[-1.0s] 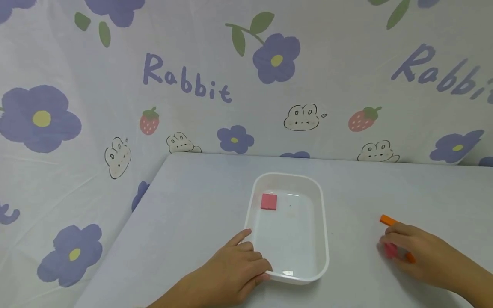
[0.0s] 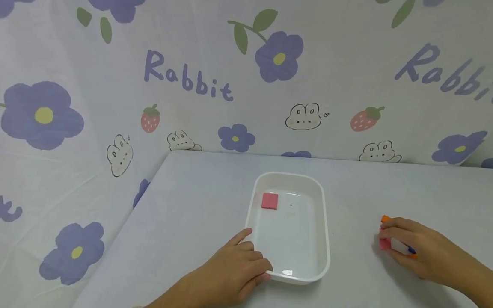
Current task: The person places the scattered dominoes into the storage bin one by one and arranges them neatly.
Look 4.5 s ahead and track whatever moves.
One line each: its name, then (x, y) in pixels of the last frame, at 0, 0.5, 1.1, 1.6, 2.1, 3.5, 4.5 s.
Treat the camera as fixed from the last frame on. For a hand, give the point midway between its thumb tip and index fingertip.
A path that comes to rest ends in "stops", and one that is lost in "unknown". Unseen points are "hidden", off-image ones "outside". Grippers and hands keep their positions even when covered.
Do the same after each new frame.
pink domino: (384, 241) (370, 232) (353, 222) (344, 214) (337, 208) (308, 203) (294, 206)
right hand: (375, 238) (361, 230) (344, 220) (335, 214) (332, 209) (307, 204) (293, 206)

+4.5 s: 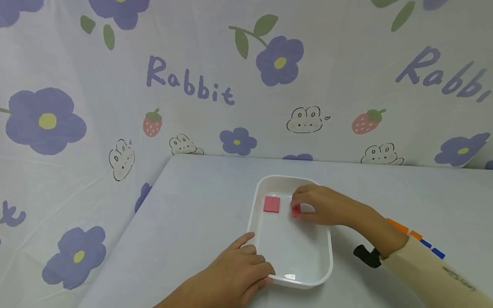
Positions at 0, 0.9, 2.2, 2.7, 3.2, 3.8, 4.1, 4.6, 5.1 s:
pink domino: (296, 210) (290, 208) (283, 205) stops
right hand: (295, 209) (288, 208) (283, 207) (283, 206) (290, 201) (307, 204) (321, 205) (351, 218) (382, 228)

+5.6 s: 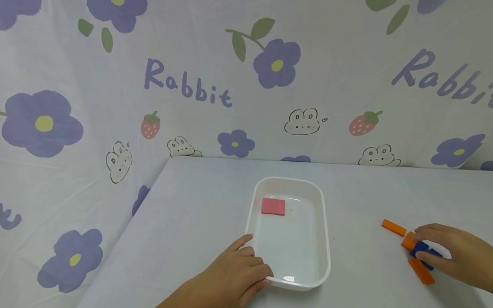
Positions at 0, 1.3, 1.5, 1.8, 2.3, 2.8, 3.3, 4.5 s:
blue domino: (420, 249) (419, 250) (419, 250) (419, 250) (420, 250) (421, 247) (416, 241) (376, 226)
right hand: (401, 241) (402, 245) (402, 246) (403, 246) (403, 246) (404, 244) (398, 240) (366, 226)

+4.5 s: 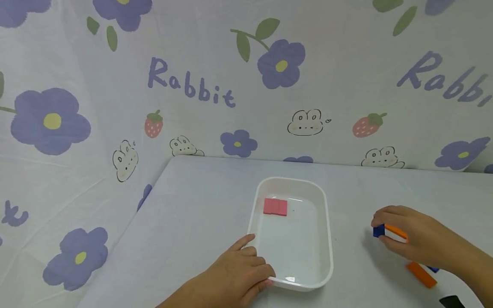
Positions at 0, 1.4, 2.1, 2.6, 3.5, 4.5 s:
blue domino: (379, 230) (336, 211) (320, 208) (310, 212) (300, 213) (293, 210)
right hand: (369, 229) (330, 211) (316, 208) (307, 210) (297, 211) (291, 209)

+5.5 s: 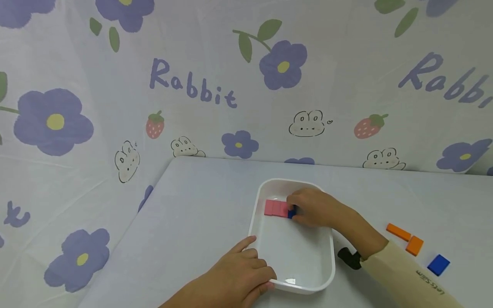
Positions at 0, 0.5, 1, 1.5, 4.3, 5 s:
right hand: (292, 210) (290, 209) (299, 201) (327, 207) unknown

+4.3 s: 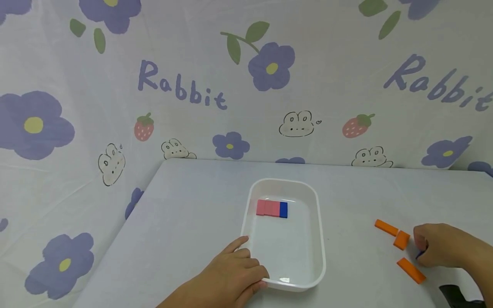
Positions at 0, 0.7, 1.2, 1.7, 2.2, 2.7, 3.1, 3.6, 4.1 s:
blue domino: hidden hidden (404, 238) (395, 233) (380, 224) (367, 215) (353, 211) (334, 207) (319, 205)

